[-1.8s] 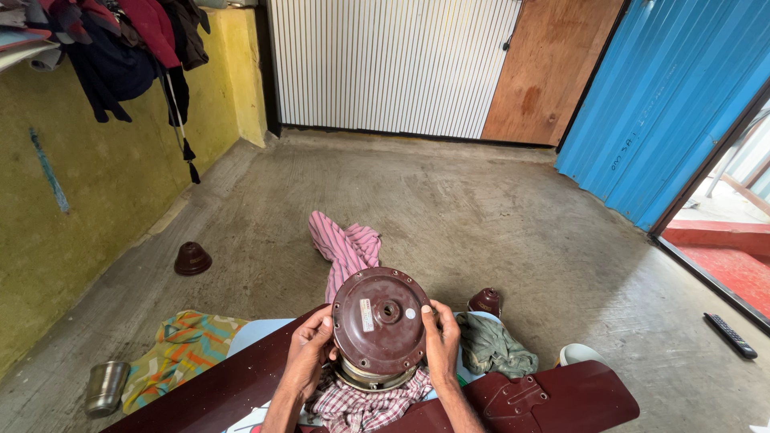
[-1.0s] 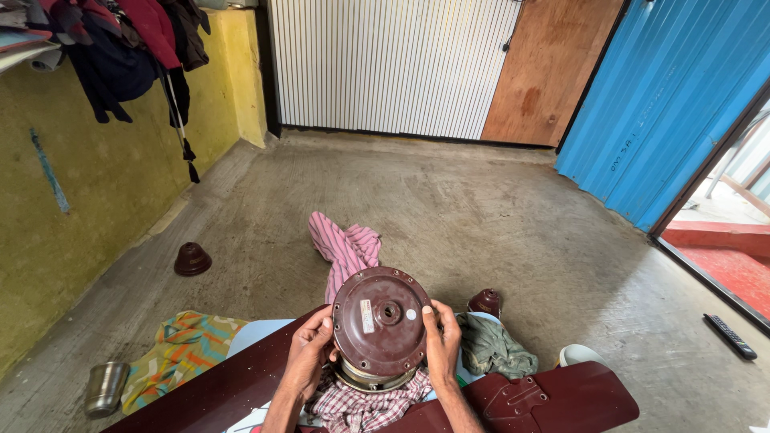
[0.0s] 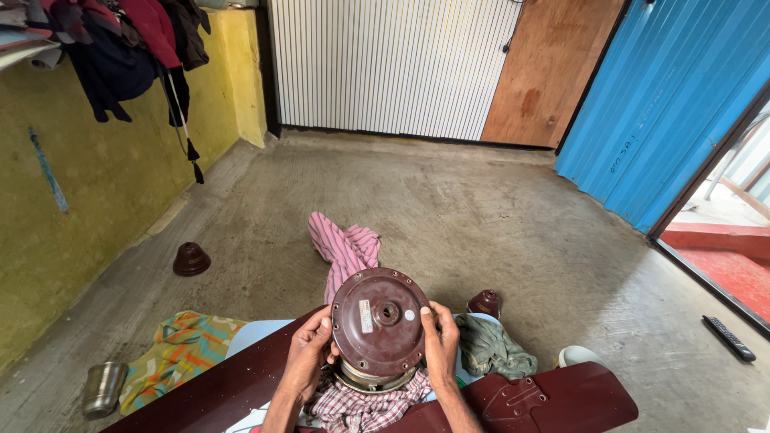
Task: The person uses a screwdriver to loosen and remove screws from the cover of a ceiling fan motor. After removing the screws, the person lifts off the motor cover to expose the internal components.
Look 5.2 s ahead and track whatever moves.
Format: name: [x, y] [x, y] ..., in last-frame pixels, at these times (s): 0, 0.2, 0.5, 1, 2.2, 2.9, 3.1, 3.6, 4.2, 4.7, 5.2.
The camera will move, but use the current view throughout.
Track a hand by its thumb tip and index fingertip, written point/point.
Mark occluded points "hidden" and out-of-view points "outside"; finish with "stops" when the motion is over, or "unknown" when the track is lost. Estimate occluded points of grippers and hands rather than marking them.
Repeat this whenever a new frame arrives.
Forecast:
round maroon fan motor cover: [379, 320] [379, 320] [378, 320] [381, 321] [405, 312] [416, 315] stops
left hand: [329, 318]/[340, 307] [329, 318]/[340, 307] [328, 317]/[339, 307] [329, 318]/[342, 307] [372, 353]/[369, 329] [368, 347]/[366, 335] [364, 342]/[365, 330] [367, 348]/[366, 332] [361, 341]/[361, 325] [366, 346]/[362, 331] [386, 356]/[368, 330]
right hand: [426, 311]/[424, 304] [425, 311]/[424, 305] [425, 310]/[423, 305] [428, 302]/[420, 314] [449, 311]/[425, 305] [456, 322]/[440, 321] stops

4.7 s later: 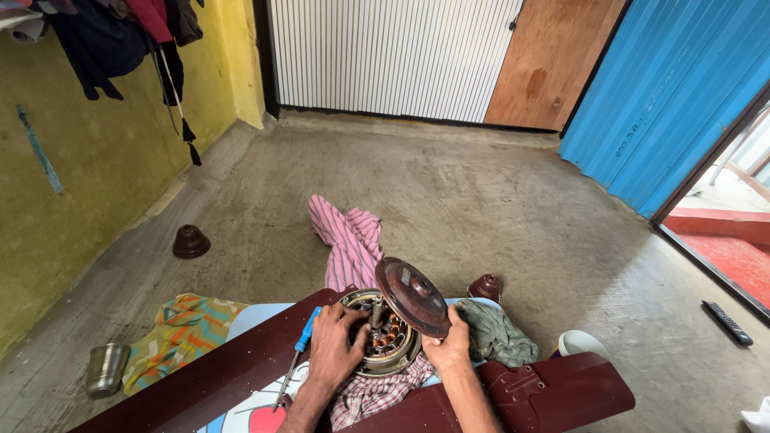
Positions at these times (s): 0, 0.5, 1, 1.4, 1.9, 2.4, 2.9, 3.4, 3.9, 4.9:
left hand: [367, 330]/[363, 316] [387, 341]/[369, 315] [383, 327]/[368, 297] [387, 333]/[369, 299] [377, 332]/[368, 302] [364, 324]/[370, 305] [379, 332]/[369, 301] [384, 336]/[372, 308] [366, 335]/[371, 306] [399, 342]/[367, 290]
right hand: [452, 306]/[438, 304] [452, 305]/[438, 306] [452, 304]/[437, 305] [452, 304]/[438, 306] [455, 303]/[441, 305] [453, 303]/[439, 305] [456, 301]/[441, 303] [460, 291]/[440, 287] stops

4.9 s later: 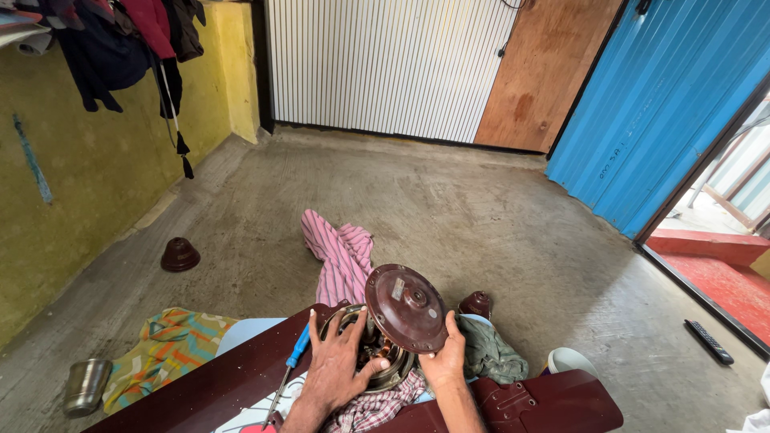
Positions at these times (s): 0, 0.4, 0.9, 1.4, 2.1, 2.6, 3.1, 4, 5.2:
left hand: [391, 359]/[359, 306] [391, 361]/[361, 309] [387, 355]/[361, 306] [380, 349]/[359, 306] [380, 348]/[359, 312] [379, 343]/[356, 309] [377, 349]/[361, 313] [376, 359]/[363, 317] [380, 358]/[354, 324]

